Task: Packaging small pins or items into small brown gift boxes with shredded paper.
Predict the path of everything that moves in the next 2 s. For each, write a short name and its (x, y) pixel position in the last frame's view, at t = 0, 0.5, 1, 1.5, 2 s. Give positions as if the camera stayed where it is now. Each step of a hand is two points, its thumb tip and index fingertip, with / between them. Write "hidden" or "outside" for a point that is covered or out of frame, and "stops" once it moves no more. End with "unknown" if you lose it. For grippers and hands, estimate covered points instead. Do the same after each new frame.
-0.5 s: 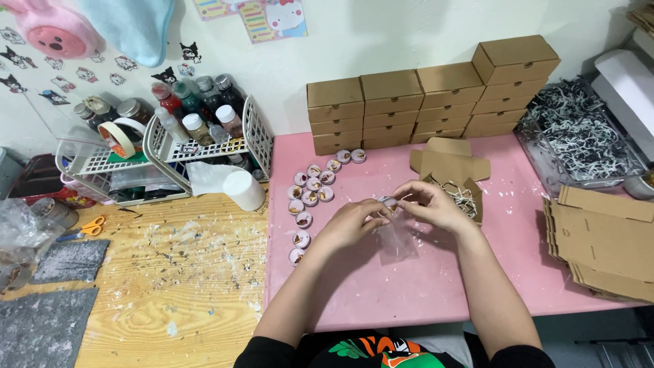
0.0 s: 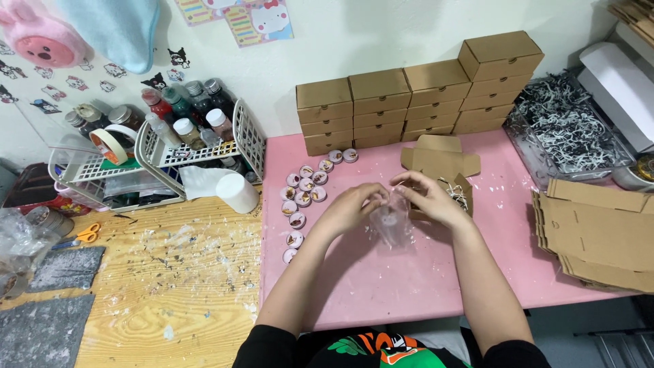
small clear plastic bag: (392, 222) (425, 172) (453, 190) (440, 201) (440, 201)
round pink pin: (388, 219) (428, 185) (465, 196) (452, 205) (452, 205)
left hand: (384, 204)/(387, 196) (390, 166)/(392, 157) (410, 193)/(409, 181) (433, 225)/(406, 174) (429, 229)/(411, 178)
right hand: (397, 191)/(392, 184) (436, 172)/(435, 164) (463, 182)/(461, 179) (455, 187)/(465, 160) (467, 186)/(464, 184)

